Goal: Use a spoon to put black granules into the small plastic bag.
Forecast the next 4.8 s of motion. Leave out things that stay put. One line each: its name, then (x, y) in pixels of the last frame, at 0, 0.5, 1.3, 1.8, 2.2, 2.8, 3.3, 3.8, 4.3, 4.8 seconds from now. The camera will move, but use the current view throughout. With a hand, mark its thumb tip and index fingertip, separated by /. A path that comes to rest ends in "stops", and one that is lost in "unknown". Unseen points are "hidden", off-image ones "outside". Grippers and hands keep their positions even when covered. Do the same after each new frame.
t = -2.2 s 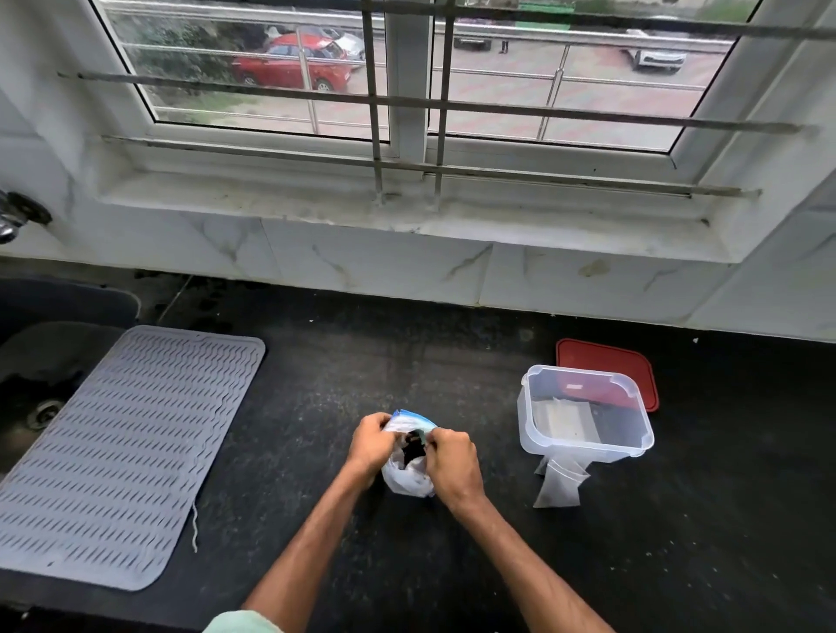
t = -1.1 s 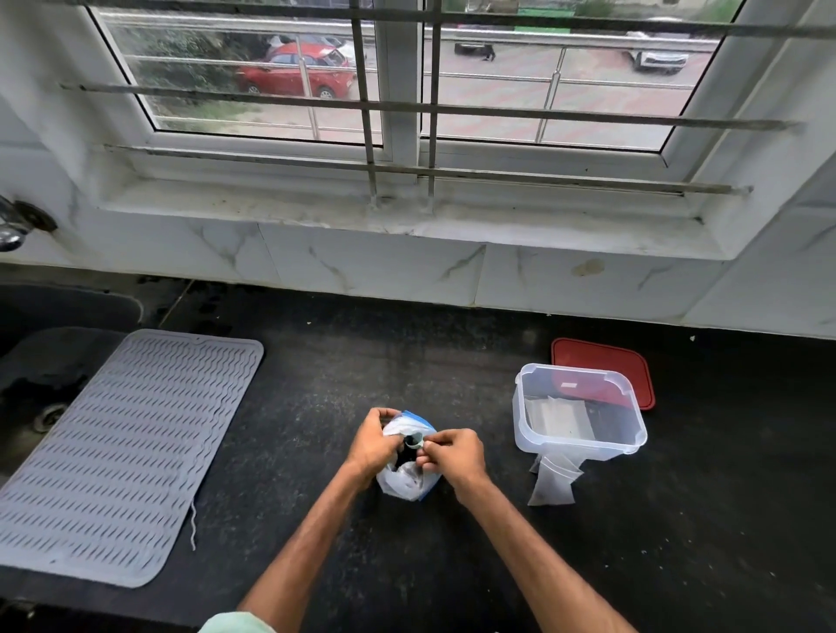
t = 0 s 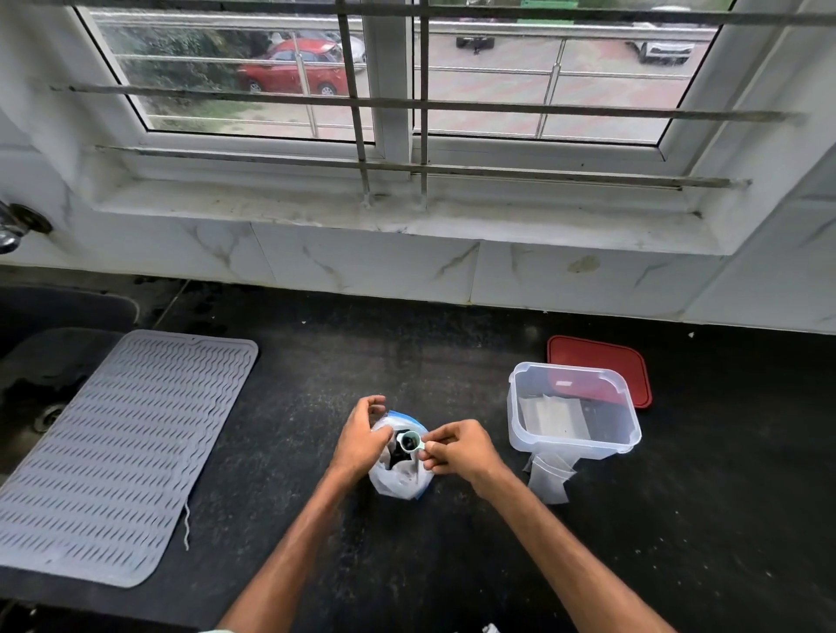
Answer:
light teal measuring spoon: (411, 442) (529, 416) (566, 475) (577, 464) (484, 450) (410, 447) (406, 463) (409, 457) (481, 445) (579, 461)
left hand: (387, 432)/(384, 405) (529, 484)/(498, 445) (565, 498)/(562, 468) (564, 498)/(553, 466) (410, 458)/(391, 433) (397, 449)/(390, 464) (396, 464)/(386, 456) (386, 461)/(370, 445) (433, 444)/(421, 419) (536, 499)/(538, 475)
right hand: (430, 447)/(425, 446) (547, 428)/(544, 423) (587, 486)/(577, 473) (590, 474)/(589, 461) (500, 452)/(494, 443) (422, 457)/(422, 462) (408, 471)/(405, 479) (425, 468)/(417, 471) (495, 459)/(490, 464) (592, 472)/(588, 472)

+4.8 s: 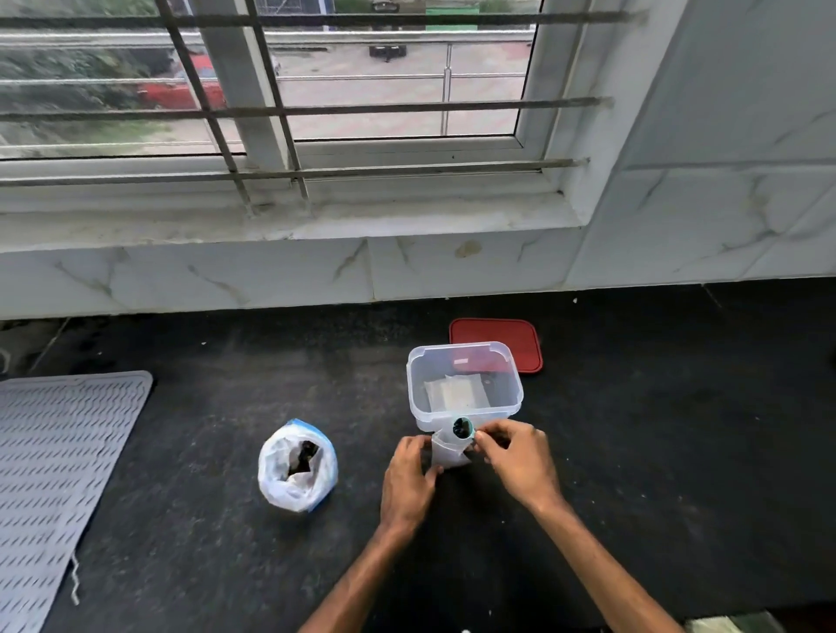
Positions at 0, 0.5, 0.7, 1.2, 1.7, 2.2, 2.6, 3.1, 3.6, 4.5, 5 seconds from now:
light teal measuring spoon: (465, 428) (455, 428) (460, 423) (321, 458) (319, 443) (318, 442) (318, 449) (314, 445) (313, 448) (467, 429) (458, 428)
left hand: (438, 473)/(438, 449) (439, 469)/(443, 443) (434, 468)/(441, 438) (297, 460)/(303, 411) (292, 455)/(294, 438) (296, 437)/(301, 433) (290, 434)/(297, 438) (286, 436)/(290, 433) (282, 437)/(286, 434) (439, 450)/(438, 434) (433, 447)/(435, 431)
right hand: (477, 436)/(473, 436) (473, 440)/(470, 432) (476, 430)/(475, 422) (328, 456)/(332, 455) (319, 439)/(326, 441) (321, 444)/(321, 450) (320, 448)/(323, 451) (326, 448)/(320, 453) (326, 448)/(320, 453) (479, 435)/(478, 436) (468, 442)/(470, 431)

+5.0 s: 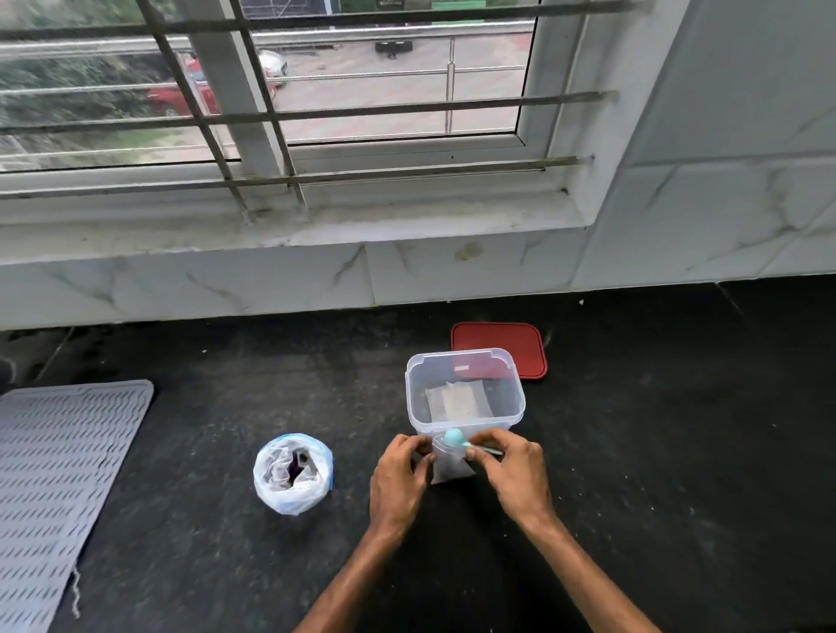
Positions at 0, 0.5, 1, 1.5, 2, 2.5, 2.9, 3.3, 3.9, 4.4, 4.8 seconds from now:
light teal measuring spoon: (457, 439) (560, 432) (573, 443) stops
small clear zip bag: (451, 462) (463, 461) (477, 459) (463, 458) (473, 471) (466, 471) (447, 473) (439, 472) stops
left hand: (431, 459)/(433, 443) (501, 451)/(505, 425) (466, 455)/(471, 440) (457, 491)/(449, 460) (452, 492)/(450, 477) (442, 463)/(443, 460) (442, 462)/(438, 463) (438, 463)/(433, 462) (431, 460)/(426, 457) stops
right hand: (468, 454)/(469, 443) (567, 446)/(573, 439) (571, 456)/(575, 440) (469, 457)/(472, 449) (492, 453)/(491, 448) (472, 463)/(468, 436) (444, 462)/(443, 452) (436, 458)/(440, 454) stops

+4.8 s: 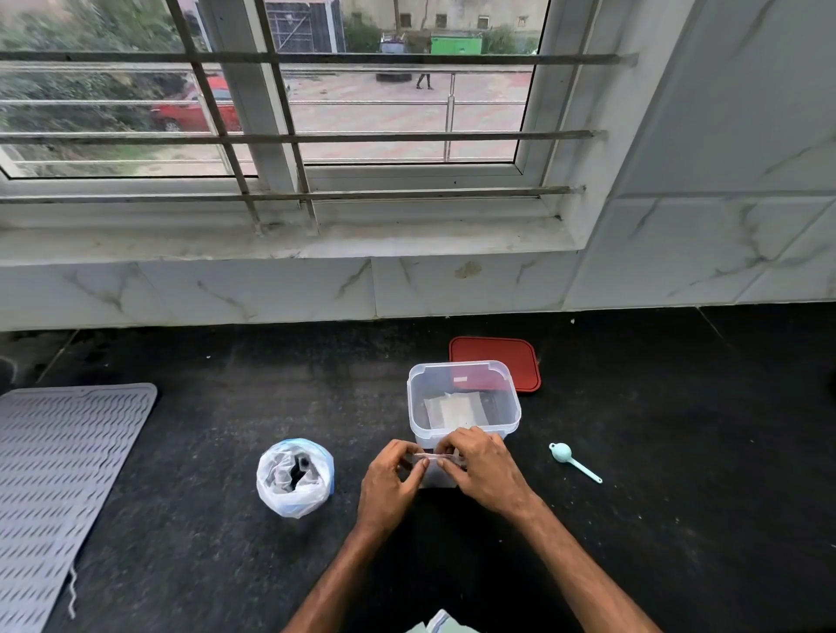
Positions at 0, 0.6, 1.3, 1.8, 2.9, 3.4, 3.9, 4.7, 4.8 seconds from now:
small clear zip bag: hidden hidden hidden hidden hidden (455, 411) (444, 421) (372, 433) (369, 433)
left hand: (427, 463)/(424, 460) (438, 467)/(430, 463) (426, 466)/(422, 468) (438, 454)/(434, 453) (417, 443)/(415, 448) (394, 459)/(393, 465) (425, 410)/(425, 417) (365, 411)/(373, 425) (366, 410)/(369, 424)
right hand: (439, 461)/(441, 456) (440, 468)/(439, 461) (464, 462)/(467, 462) (473, 446)/(476, 445) (489, 415)/(481, 417) (482, 412)/(481, 416) (430, 422)/(430, 412) (368, 417)/(368, 421) (366, 416)/(363, 420)

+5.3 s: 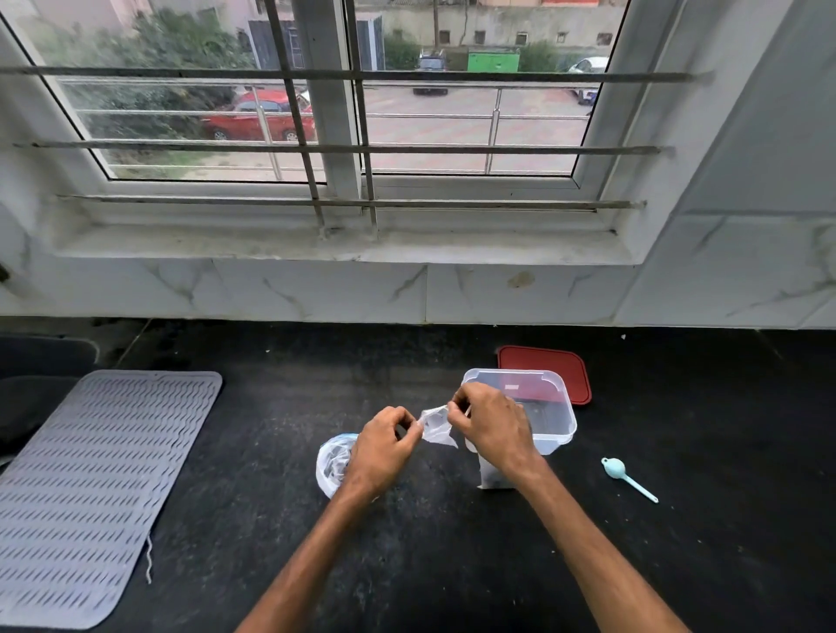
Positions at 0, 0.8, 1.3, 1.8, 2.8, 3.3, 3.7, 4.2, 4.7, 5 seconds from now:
small clear zip bag: (438, 426) (442, 427) (434, 432) (437, 444) (422, 439) (432, 449) (459, 484) (476, 483) (493, 482) (497, 480)
left hand: (421, 421)/(414, 437) (443, 425)/(438, 434) (458, 432)/(451, 410) (464, 453)/(451, 424) (447, 443)/(443, 423) (458, 453)/(448, 415) (477, 481)/(482, 454) (512, 494)/(495, 452) (522, 510)/(485, 453) (518, 509)/(480, 451)
right hand: (450, 400)/(457, 406) (450, 415)/(459, 417) (438, 426)/(432, 427) (442, 475)/(438, 445) (432, 454)/(424, 435) (434, 466)/(422, 427) (439, 507)/(459, 486) (506, 489)/(487, 480) (541, 480)/(512, 473) (540, 479)/(511, 467)

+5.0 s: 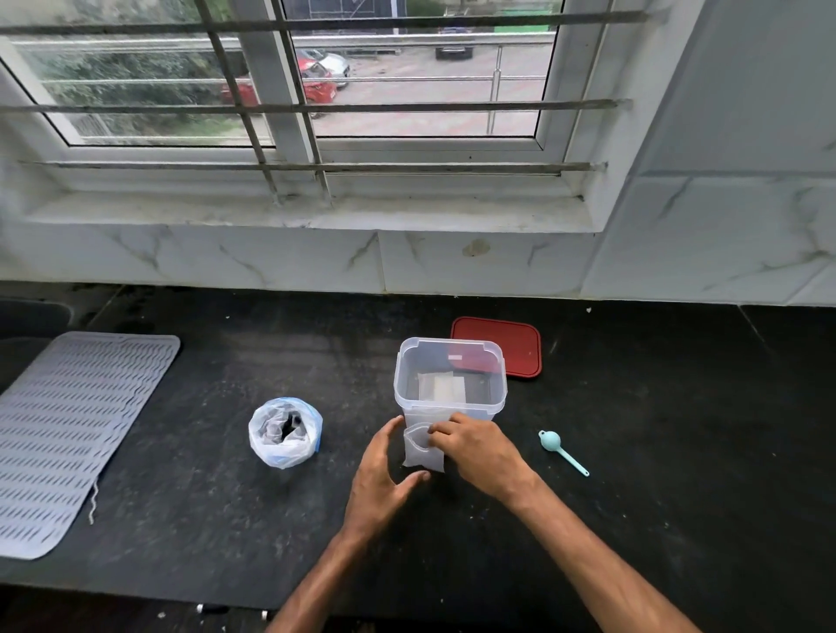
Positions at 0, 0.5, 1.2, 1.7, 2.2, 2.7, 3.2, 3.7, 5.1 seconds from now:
light teal measuring spoon: (555, 445) (555, 445) (539, 422) (383, 401) (294, 428) (298, 439) (304, 445) (302, 450) (326, 410)
white and blue bag of black granules: (286, 432) (286, 432) (286, 432) (286, 432) (280, 442) (272, 446) (275, 450) (274, 450) (270, 439)
left hand: (429, 474)/(399, 417) (446, 434)/(420, 383) (441, 437)/(426, 391) (267, 424)/(231, 430) (261, 438)/(261, 440) (271, 433)/(265, 440) (289, 438)/(269, 438) (292, 439)/(269, 441) (257, 396)/(232, 385)
right hand: (453, 446)/(427, 433) (477, 421)/(472, 396) (536, 433)/(546, 415) (379, 408)/(375, 386) (295, 430)/(302, 426) (294, 434)/(299, 446) (296, 444)/(297, 457) (299, 443)/(295, 457) (332, 410)/(324, 420)

